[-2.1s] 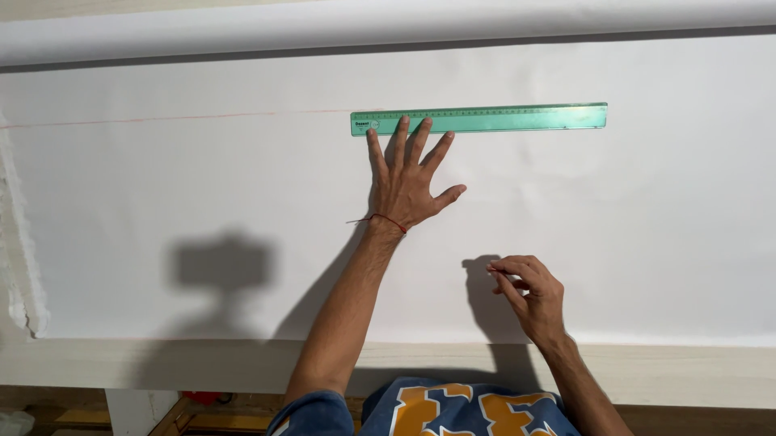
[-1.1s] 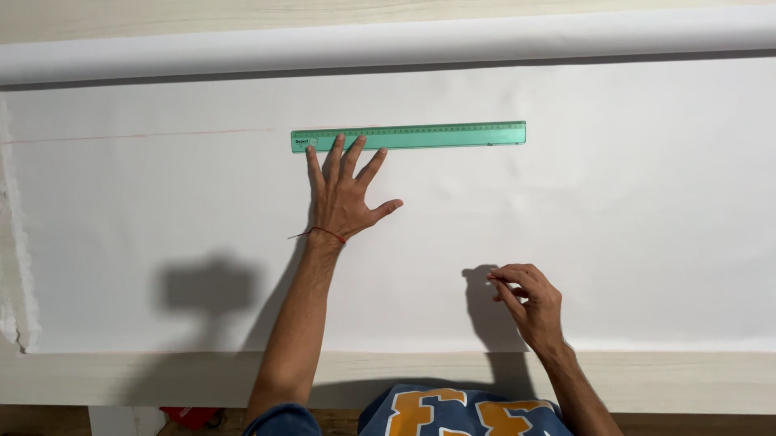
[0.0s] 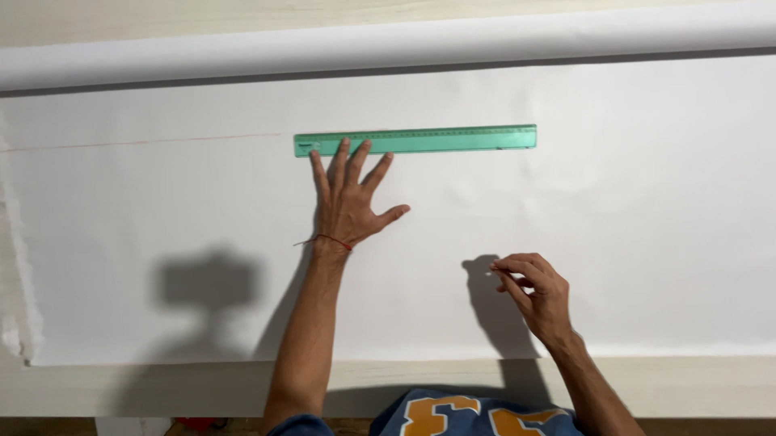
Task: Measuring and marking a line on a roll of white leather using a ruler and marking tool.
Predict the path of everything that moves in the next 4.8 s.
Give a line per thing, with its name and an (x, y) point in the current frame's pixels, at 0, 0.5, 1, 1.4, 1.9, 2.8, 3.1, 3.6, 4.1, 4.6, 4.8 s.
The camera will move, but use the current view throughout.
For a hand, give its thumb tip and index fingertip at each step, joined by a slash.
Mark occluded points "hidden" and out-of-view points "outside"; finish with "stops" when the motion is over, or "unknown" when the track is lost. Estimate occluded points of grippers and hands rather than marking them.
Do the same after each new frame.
green plastic ruler: (416, 140) (413, 139) (410, 139) (412, 137) (409, 133) (290, 336) (268, 359) (203, 308) (129, 267) (115, 241) (135, 219)
small red marking chalk: (493, 266) (427, 143) (378, 125) (399, 121) (546, 93) (462, 323) (421, 367) (375, 334) (220, 315) (229, 258) (231, 235)
left hand: (411, 207)/(393, 154) (410, 203)/(392, 151) (410, 202)/(386, 161) (410, 201)/(390, 155) (409, 202)/(391, 149) (311, 370)/(284, 340) (285, 388)/(260, 361) (220, 344)/(193, 310) (144, 318)/(122, 269) (125, 291)/(108, 239) (121, 283)/(107, 230)
right hand: (500, 274)/(495, 264) (428, 150)/(425, 141) (383, 126)/(383, 129) (411, 126)/(406, 127) (557, 100)/(550, 100) (470, 328)/(463, 321) (425, 374)/(423, 370) (377, 336)/(373, 336) (224, 320)/(218, 316) (231, 265)/(228, 262) (236, 245)/(229, 242)

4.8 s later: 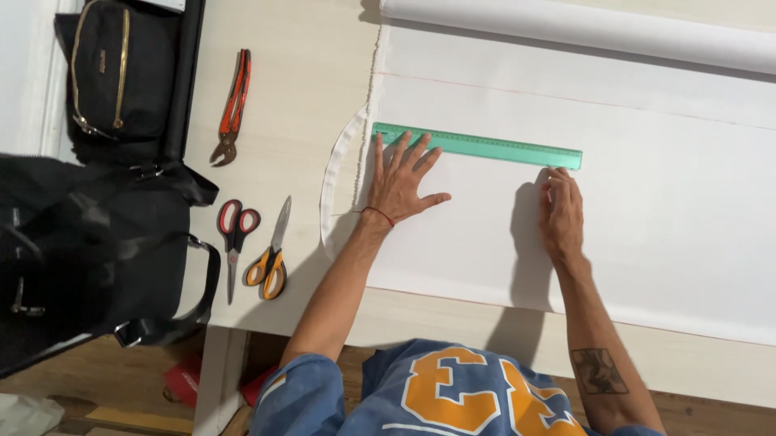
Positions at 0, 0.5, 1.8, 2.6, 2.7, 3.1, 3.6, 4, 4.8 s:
small red marking chalk: (547, 180) (549, 175) (480, 125) (479, 145) (484, 166) (557, 235) (584, 243) stops
left hand: (453, 199)/(441, 151) (452, 198)/(442, 143) (448, 199)/(442, 143) (448, 199)/(443, 145) (449, 199)/(444, 147) (436, 182)/(429, 160) (468, 226)/(464, 177) (466, 248)/(469, 207) (442, 239)/(432, 195)
right hand: (545, 191)/(544, 186) (548, 181)/(549, 176) (475, 128)/(482, 119) (475, 142)/(481, 136) (484, 163)/(488, 158) (558, 236)/(563, 229) (577, 252)/(575, 248) stops

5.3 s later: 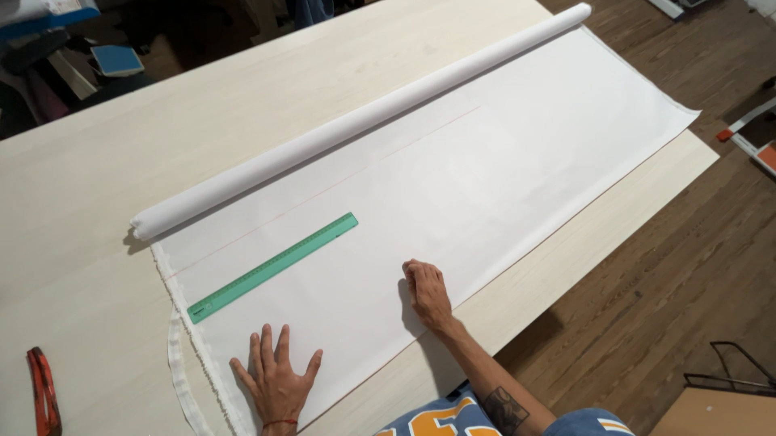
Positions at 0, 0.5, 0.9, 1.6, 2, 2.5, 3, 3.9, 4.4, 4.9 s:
small red marking chalk: (407, 266) (409, 269) (411, 271) (408, 270) (408, 268) (408, 268) (380, 260) (326, 245) (260, 260) (262, 259)
left hand: (320, 354)/(284, 329) (301, 313)/(265, 288) (300, 311)/(265, 285) (301, 307)/(264, 287) (302, 307)/(265, 287) (304, 306)/(267, 280) stops
right hand: (409, 276)/(405, 275) (411, 279)/(407, 275) (413, 280)/(410, 278) (410, 281)/(405, 275) (410, 278)/(405, 276) (410, 278)/(406, 277) (416, 279)/(410, 273) (323, 247)/(325, 237) (261, 263)/(263, 257) (263, 262)/(264, 258)

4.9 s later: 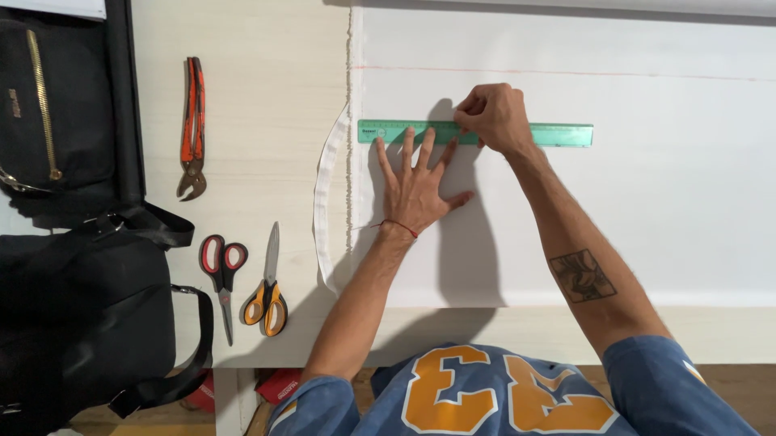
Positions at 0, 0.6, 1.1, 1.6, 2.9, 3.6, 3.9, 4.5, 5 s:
small red marking chalk: (457, 114) (458, 113) (458, 116) (457, 115) (576, 102) (544, 118) stops
right hand: (457, 118)/(459, 113) (459, 113)/(459, 118) (460, 113)/(460, 118) (461, 114)/(459, 118) (573, 98)/(579, 96) (544, 119)/(548, 122) stops

